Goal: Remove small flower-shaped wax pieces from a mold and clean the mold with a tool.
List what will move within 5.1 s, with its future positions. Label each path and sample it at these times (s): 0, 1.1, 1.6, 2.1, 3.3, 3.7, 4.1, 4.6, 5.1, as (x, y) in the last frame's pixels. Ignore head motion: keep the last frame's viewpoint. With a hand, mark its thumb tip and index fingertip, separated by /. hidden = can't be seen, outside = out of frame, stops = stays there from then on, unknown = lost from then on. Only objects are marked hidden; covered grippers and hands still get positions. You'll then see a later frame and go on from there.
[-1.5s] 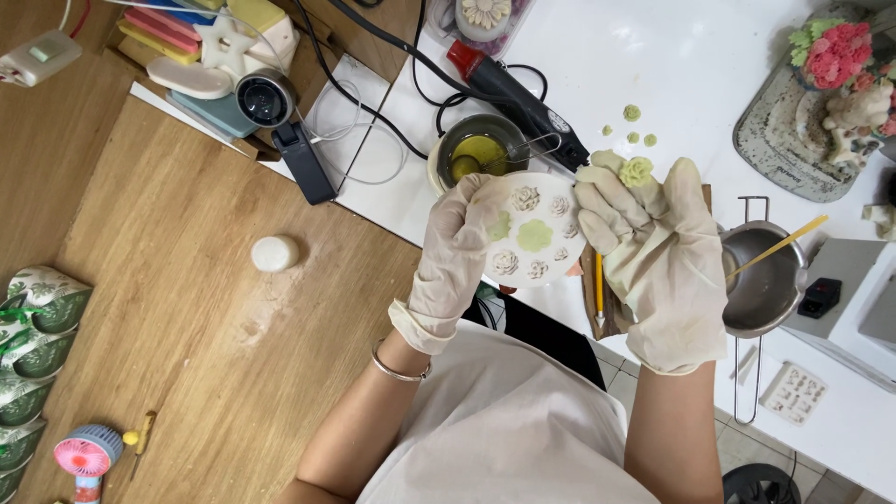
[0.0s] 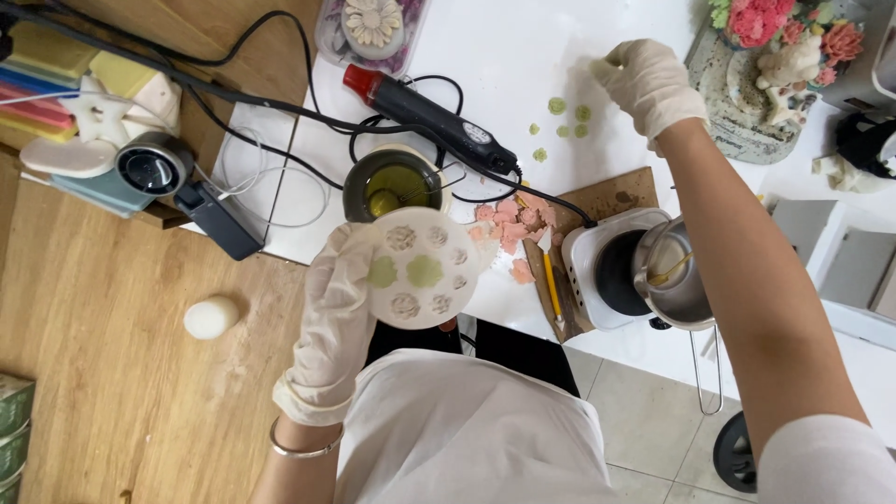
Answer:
round white silicone flower mold: (421, 267) (470, 288) (480, 308) (479, 293) (452, 308) (448, 313) (443, 318) (451, 314) (456, 303)
large green wax flower: (424, 272) (481, 264) (494, 283) (486, 269) (488, 290) (498, 295) (496, 298) (502, 298) (501, 288)
ruffled green wax flower: (382, 272) (463, 327) (486, 349) (483, 333) (460, 360) (458, 363) (454, 366) (461, 363) (469, 354)
left hand: (358, 254)/(379, 236) (432, 268)/(456, 259) (450, 290)/(469, 254) (453, 278)/(472, 256) (442, 300)/(447, 273) (454, 313)/(450, 281) (459, 320)/(451, 294) (463, 317)/(455, 289) (464, 313)/(457, 277)
right hand: (595, 71)/(603, 65) (507, 255)/(493, 250) (520, 264)/(494, 256) (540, 258)/(535, 244) (452, 348)/(489, 306) (454, 355)/(483, 314) (454, 364)/(478, 302) (457, 352)/(489, 317) (453, 347)/(487, 299)

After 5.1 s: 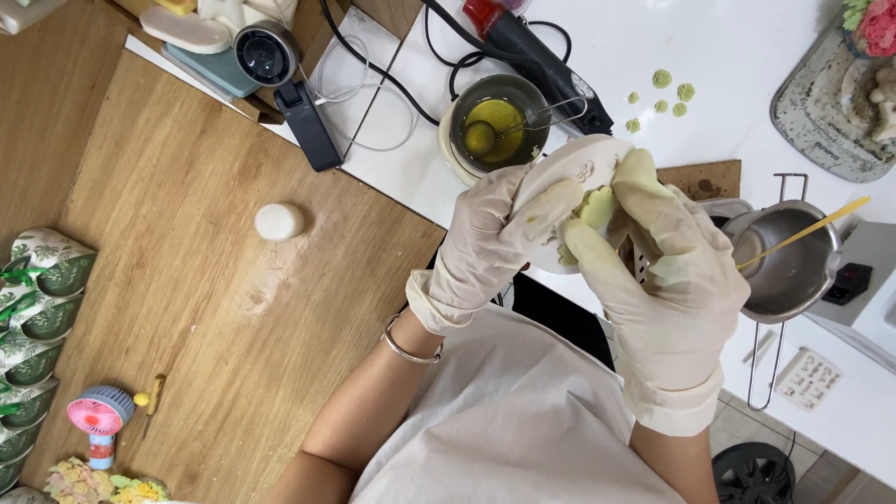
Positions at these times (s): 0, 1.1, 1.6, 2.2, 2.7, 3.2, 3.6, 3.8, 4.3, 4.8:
round white silicone flower mold: (567, 200) (582, 190) (536, 177) (508, 160) (492, 159) (552, 104) (543, 141) (547, 144) (553, 143) (531, 132)
large green wax flower: (596, 210) (709, 199) (707, 177) (683, 51) (631, 67) (639, 63) stops
ruffled green wax flower: (567, 253) (577, 235) (538, 217) (513, 195) (499, 192) (595, 117) (589, 151) (595, 154) (598, 157) (576, 138)
left hand: (558, 223)/(561, 186) (557, 194)/(561, 169) (511, 173)/(518, 147) (486, 144)/(491, 137) (468, 148)/(473, 139) (527, 128)/(525, 93) (550, 156)/(543, 120) (553, 159)/(549, 121) (557, 164)/(540, 113) (542, 155)/(491, 102)
right hand: (569, 230)/(621, 183) (719, 199)/(703, 185) (763, 173)/(704, 157) (698, 26)/(692, 41) (632, 48)/(634, 42) (651, 94)/(607, 97) (631, 131)/(605, 140) (644, 136)/(614, 151) (653, 141)/(625, 136) (568, 178)/(659, 99)

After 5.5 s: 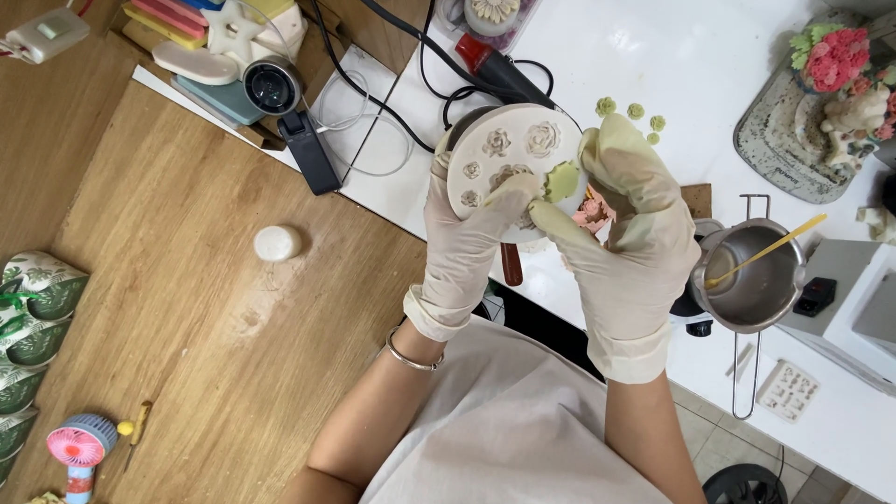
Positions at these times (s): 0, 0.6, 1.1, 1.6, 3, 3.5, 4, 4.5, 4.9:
round white silicone flower mold: (515, 171) (512, 173) (512, 174) (516, 177) (517, 177) (506, 170) (516, 151) (415, 160) (397, 190)
ruffled green wax flower: (561, 181) (559, 185) (558, 187) (552, 189) (569, 196) (594, 176) (600, 150) (653, 83) (608, 70)
left hand: (522, 190)/(486, 133) (518, 191)/(485, 129) (517, 196)/(480, 133) (503, 199)/(510, 157) (525, 214)/(504, 157) (517, 187)/(480, 130) (527, 158)/(495, 122) (425, 163)/(393, 132) (396, 185)/(387, 162)
right hand: (538, 205)/(605, 154) (534, 211)/(600, 153) (534, 212)/(596, 165) (535, 219)/(595, 170) (544, 223)/(585, 182) (582, 193)/(597, 166) (661, 147)/(600, 128) (686, 26)/(666, 55) (602, 48)/(604, 67)

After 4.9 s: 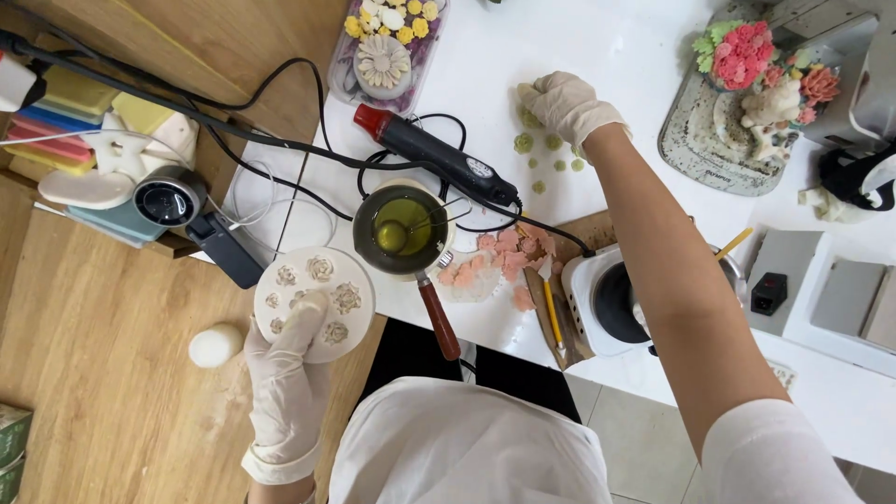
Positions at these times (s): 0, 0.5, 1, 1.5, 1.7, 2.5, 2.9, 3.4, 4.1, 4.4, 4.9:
round white silicone flower mold: (314, 304) (343, 311) (401, 328) (434, 355) (428, 343) (451, 340) (463, 356) (466, 374) (471, 377) (470, 368) (473, 382)
yellow sculpting tool with white tips: (552, 311) (552, 311) (561, 302) (602, 354) (616, 420) (592, 472) (580, 499) (590, 489) (601, 501) (606, 464) outside
left hand: (309, 303)/(301, 274) (337, 312)/(327, 279) (363, 341)/(381, 284) (416, 363)/(428, 296) (444, 359)/(422, 294) (457, 360)/(433, 295) (474, 380)/(441, 309) (477, 397)/(446, 331) (481, 400)/(456, 338) (478, 390)/(451, 329) (482, 406)/(452, 335)
right hand: (517, 91)/(526, 105) (584, 71)/(577, 54) (550, 287)/(563, 286) (596, 311)/(638, 273) (623, 347)/(630, 282) (545, 377)/(545, 360) (536, 412)/(547, 402) (545, 401)/(560, 411) (571, 407)/(576, 421) (589, 386)/(603, 392) (552, 438)/(551, 427)

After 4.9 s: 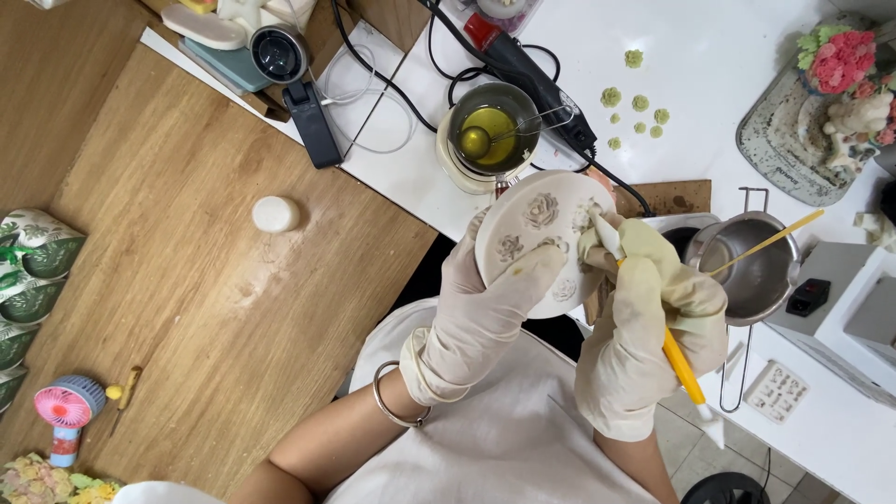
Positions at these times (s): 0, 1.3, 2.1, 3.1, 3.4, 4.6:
round white silicone flower mold: (546, 244) (535, 219) (531, 225) (544, 230) stops
yellow sculpting tool with white tips: (658, 329) (711, 324) (659, 292) (682, 287) (680, 299) (688, 296)
left hand: (554, 261)/(532, 201) (548, 232)/(521, 175) (546, 226)/(526, 179) (555, 234)/(532, 175) (558, 234)/(541, 180) (554, 241)/(531, 179)
right hand: (636, 267)/(630, 268) (661, 282)/(687, 277) (602, 237)/(611, 246) (618, 237)/(635, 262) (630, 260)/(641, 278) (617, 263)/(645, 271)

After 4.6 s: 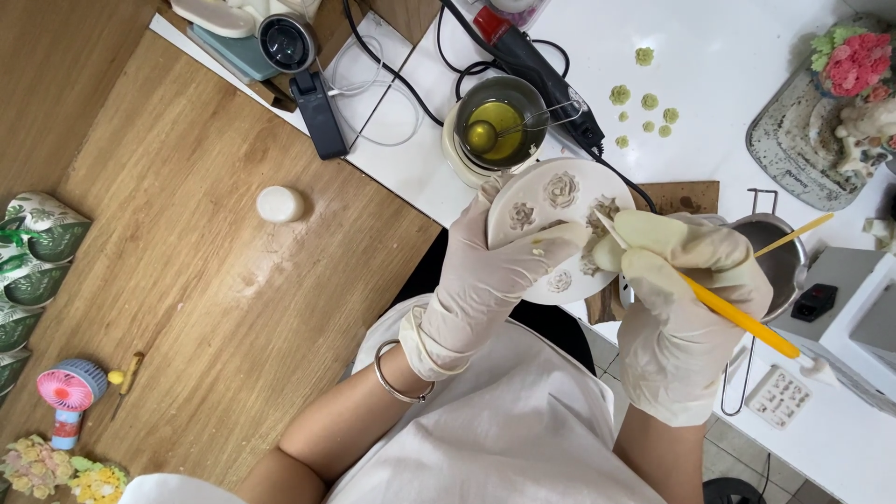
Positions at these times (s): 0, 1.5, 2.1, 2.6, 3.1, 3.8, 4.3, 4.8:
yellow sculpting tool with white tips: (707, 298) (698, 314) (693, 312) (731, 312) (707, 325) (685, 327) (605, 347) (641, 344)
left hand: (569, 238)/(547, 174) (556, 239)/(539, 171) (563, 230)/(540, 175) (569, 245)/(541, 184) (588, 253)/(556, 191) (593, 250)/(572, 186) (594, 247)/(564, 189) (585, 250)/(549, 189)
right hand: (635, 262)/(663, 271) (669, 287)/(686, 288) (659, 267)/(664, 270) (671, 287)/(717, 289) (644, 274)/(672, 268) (630, 267)/(654, 255) (603, 277)/(591, 246) (605, 280)/(622, 255)

